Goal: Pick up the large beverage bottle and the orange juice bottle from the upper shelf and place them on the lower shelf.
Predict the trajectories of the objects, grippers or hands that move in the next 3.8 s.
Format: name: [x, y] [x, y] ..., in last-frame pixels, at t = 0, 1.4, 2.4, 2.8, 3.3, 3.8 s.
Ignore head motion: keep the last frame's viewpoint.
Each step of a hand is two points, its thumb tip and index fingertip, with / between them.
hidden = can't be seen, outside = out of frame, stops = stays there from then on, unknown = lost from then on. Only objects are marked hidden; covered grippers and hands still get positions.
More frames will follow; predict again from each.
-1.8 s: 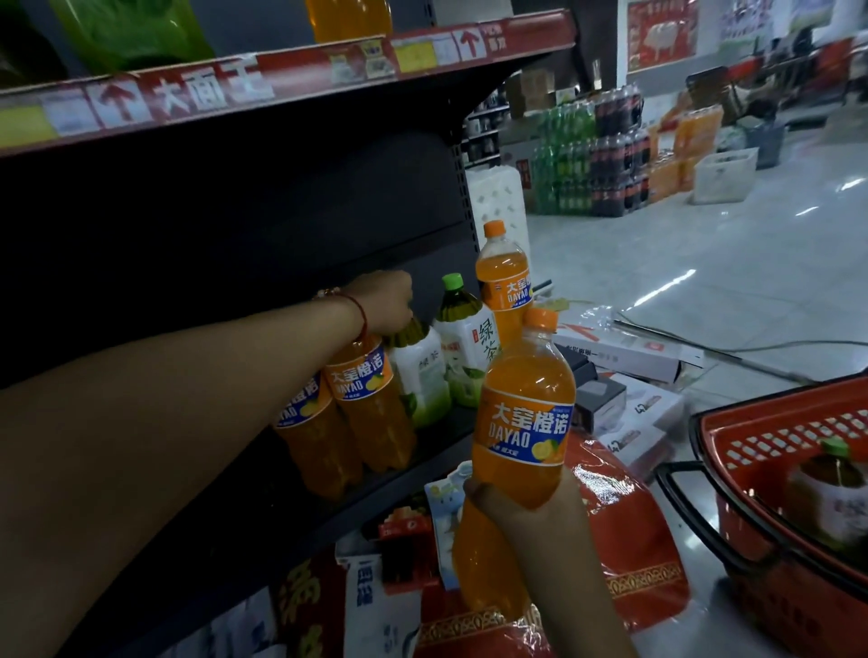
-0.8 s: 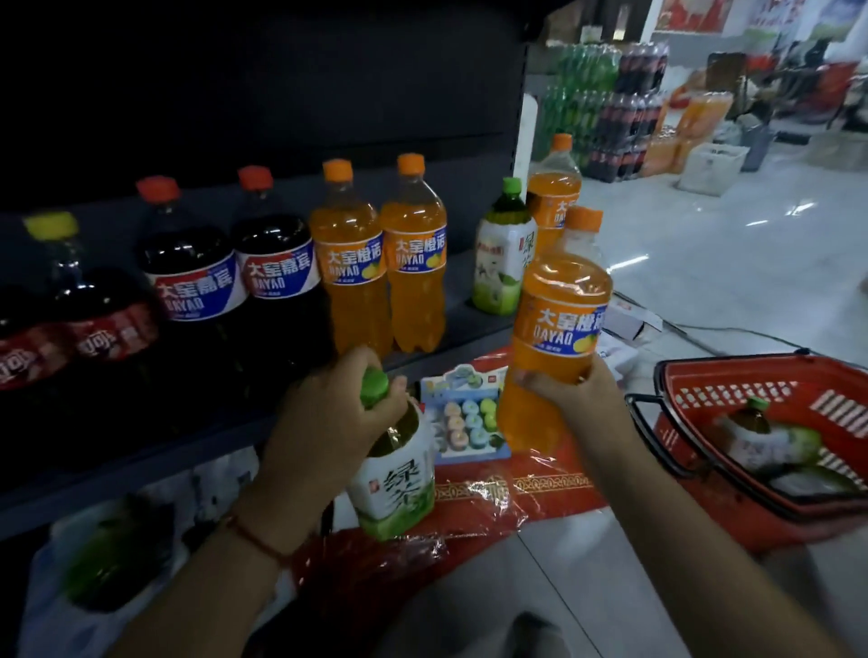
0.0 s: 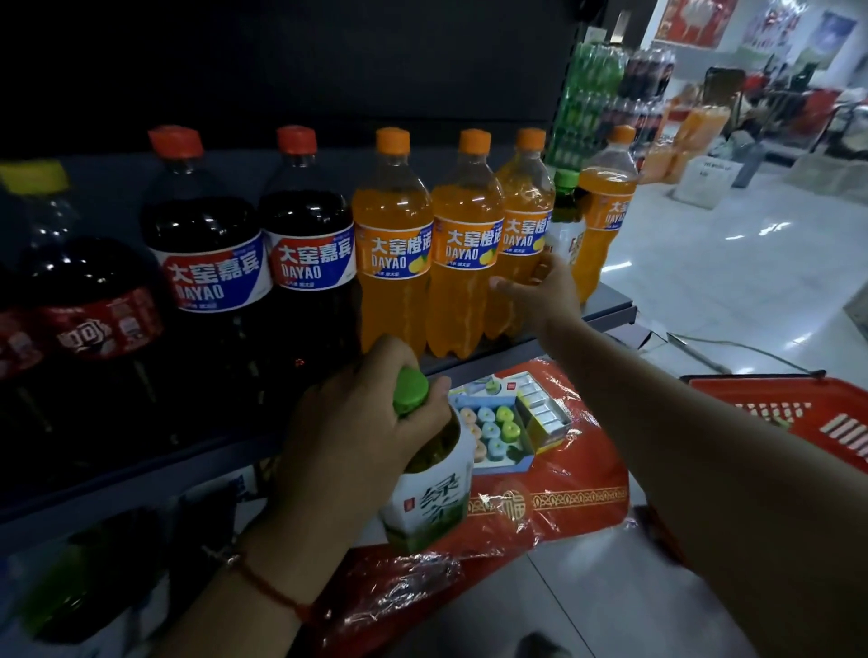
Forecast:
large green tea bottle: [426, 468] [619, 505] outside outside outside outside
left hand: [456, 384]/[409, 390] [748, 512]/[663, 224] unknown
right hand: [492, 276]/[525, 254] [583, 617]/[562, 453] outside outside outside outside

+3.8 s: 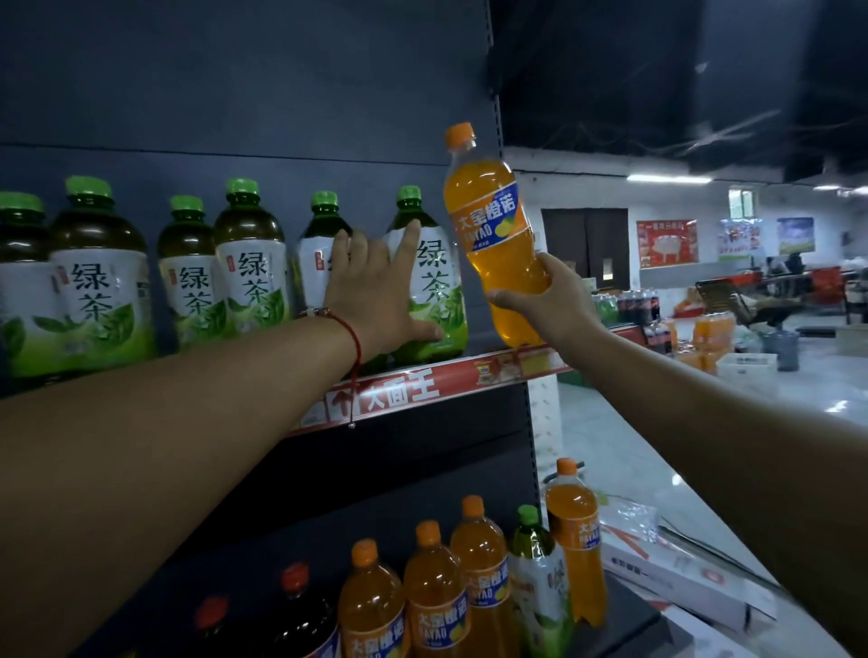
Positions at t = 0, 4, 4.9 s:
orange soda bottle: [494, 237] outside [572, 597]
large green tea bottle: [540, 583] outside outside
left hand: [449, 326]/[411, 217] outside outside
right hand: [487, 288]/[530, 254] outside [535, 648]/[564, 610]

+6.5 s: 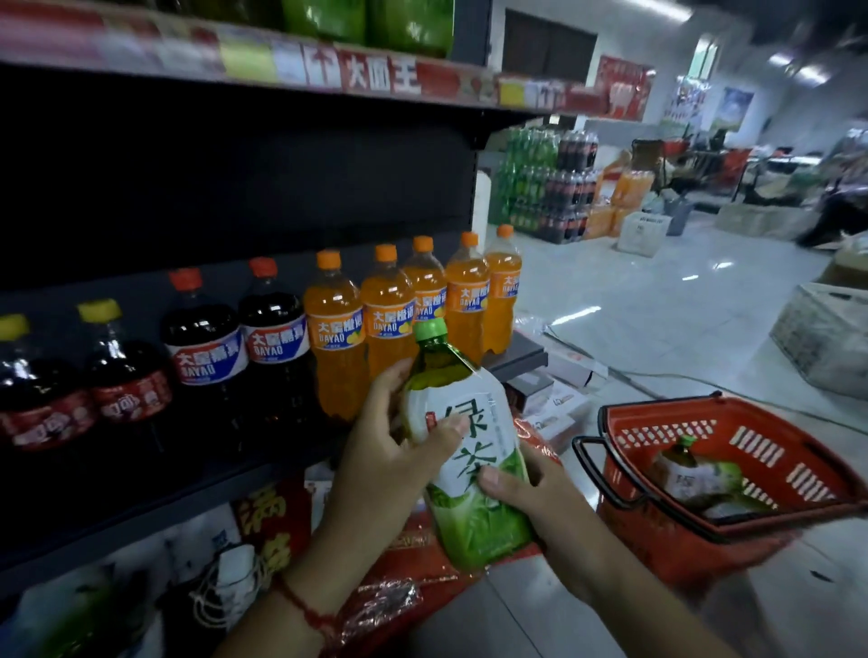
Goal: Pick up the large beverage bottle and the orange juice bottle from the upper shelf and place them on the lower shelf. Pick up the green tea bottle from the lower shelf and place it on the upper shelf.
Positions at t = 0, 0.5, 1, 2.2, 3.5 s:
large green tea bottle: [464, 448] [559, 131] outside hidden hidden
left hand: [470, 430]/[431, 362] [603, 143]/outside outside unknown
right hand: [474, 482]/[467, 443] [580, 164]/[565, 140] outside unknown

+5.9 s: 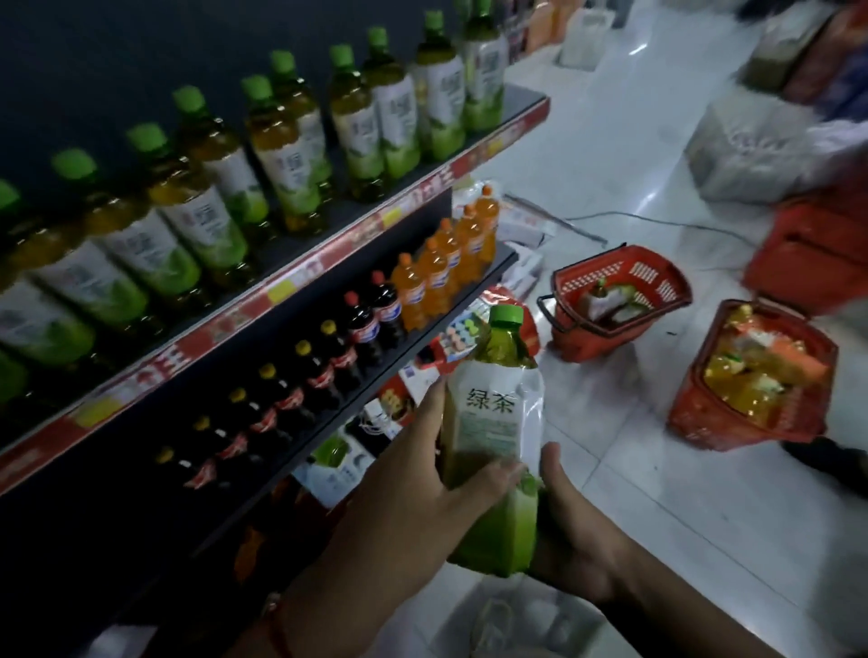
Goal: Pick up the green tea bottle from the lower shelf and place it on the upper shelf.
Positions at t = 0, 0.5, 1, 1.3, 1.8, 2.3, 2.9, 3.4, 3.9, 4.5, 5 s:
large green tea bottle: [495, 441] [555, 256] [543, 81] [576, 23] [542, 17] [529, 34] [529, 46] stops
left hand: [525, 459]/[483, 375] [565, 268]/[539, 229] [563, 95]/[531, 67] [592, 19]/outside [514, 62]/outside [513, 65]/[492, 13] [538, 70]/[513, 47] [467, 239]/[434, 227] [335, 395]/[281, 392] outside outside

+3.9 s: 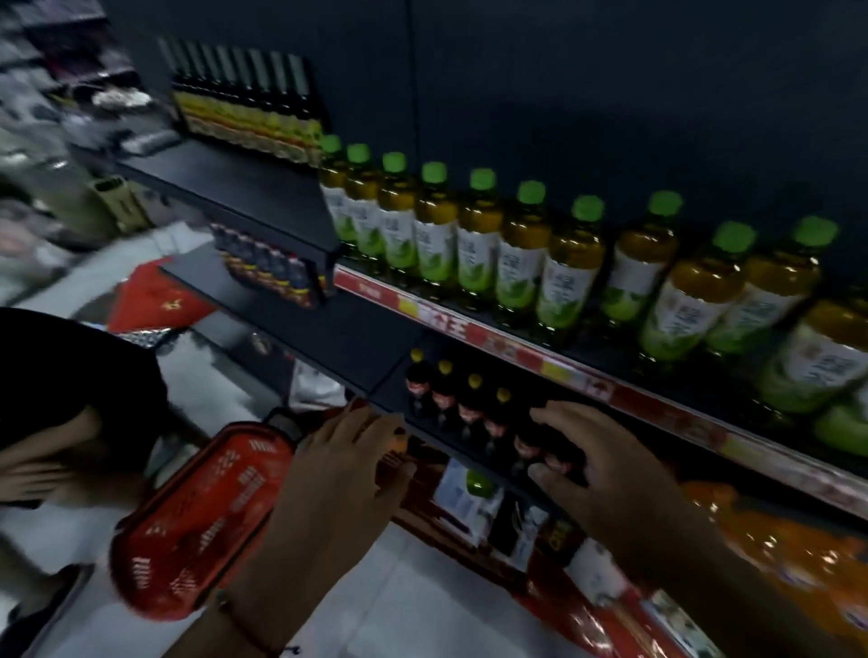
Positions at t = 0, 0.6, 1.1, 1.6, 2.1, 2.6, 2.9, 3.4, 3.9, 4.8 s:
small green tea bottle: [339, 197] [339, 197] [339, 197] [350, 197] [357, 210] [326, 190] stops
small green tea bottle: [366, 206] [366, 206] [366, 206] [352, 194] [340, 190] [310, 172] [340, 201] [352, 205] [360, 193] [360, 193]
small green tea bottle: [479, 241] [479, 241] [479, 241] [479, 241] [479, 241] [479, 241] [479, 241] [479, 241] [479, 241] [462, 233]
left hand: [408, 464]/[400, 414] [333, 269]/[325, 233] [324, 214]/[310, 179] [336, 216]/[341, 192] [326, 225]/[337, 202] [301, 172]/[300, 106] [346, 202]/[372, 132] [356, 200]/[377, 141] [387, 209]/[404, 147] [420, 221]/[441, 153]
right hand: [529, 463]/[526, 400] [382, 251]/[376, 208] [331, 162]/[335, 126] [326, 159]/[353, 124] [342, 167]/[362, 142] [357, 167]/[384, 128] [374, 190]/[390, 151] [372, 182]/[390, 130] [412, 205]/[427, 159] [459, 218]/[482, 158]

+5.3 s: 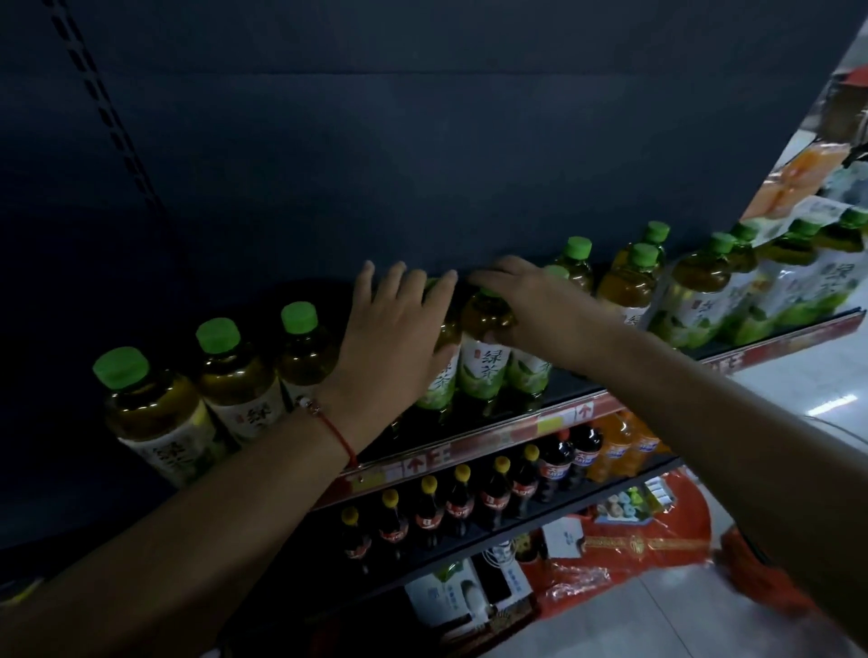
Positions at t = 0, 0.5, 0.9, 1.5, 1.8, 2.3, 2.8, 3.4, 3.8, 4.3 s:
small green tea bottle: [437, 360] [448, 348] [457, 339] [469, 327] [469, 327] [469, 327] [469, 327] hidden hidden hidden
small green tea bottle: [484, 346] [530, 332] [537, 328] hidden hidden hidden hidden hidden hidden hidden
small green tea bottle: [532, 355] [566, 329] [573, 323] [576, 314] [580, 315] [589, 317] hidden hidden hidden hidden
small green tea bottle: [572, 269] [572, 269] [572, 269] [572, 269] [576, 288] [597, 313] [599, 308] hidden hidden hidden
small green tea bottle: [625, 292] [625, 292] [625, 292] [633, 303] [640, 308] [640, 308] [640, 296] [651, 298] [645, 302] [645, 303]
small green tea bottle: [646, 247] [646, 247] [646, 247] [646, 247] [646, 247] [646, 247] [646, 247] [641, 278] [621, 284] [630, 291]
left hand: [458, 344]/[446, 267] [499, 345]/[490, 265] [498, 344]/[484, 271] [558, 333]/[543, 259] [563, 330]/[544, 260] [568, 321]/[545, 259] [592, 318]/[584, 248] [645, 297]/[649, 247] [649, 297]/[636, 239] [648, 296]/[634, 239]
right hand: [488, 339]/[462, 270] [544, 323]/[529, 252] [544, 324]/[530, 252] [616, 293]/[615, 226] [565, 261]/[572, 258] [596, 286]/[565, 257] [638, 279]/[628, 239] [671, 236]/[661, 201] [653, 248]/[626, 230] [667, 259]/[639, 243]

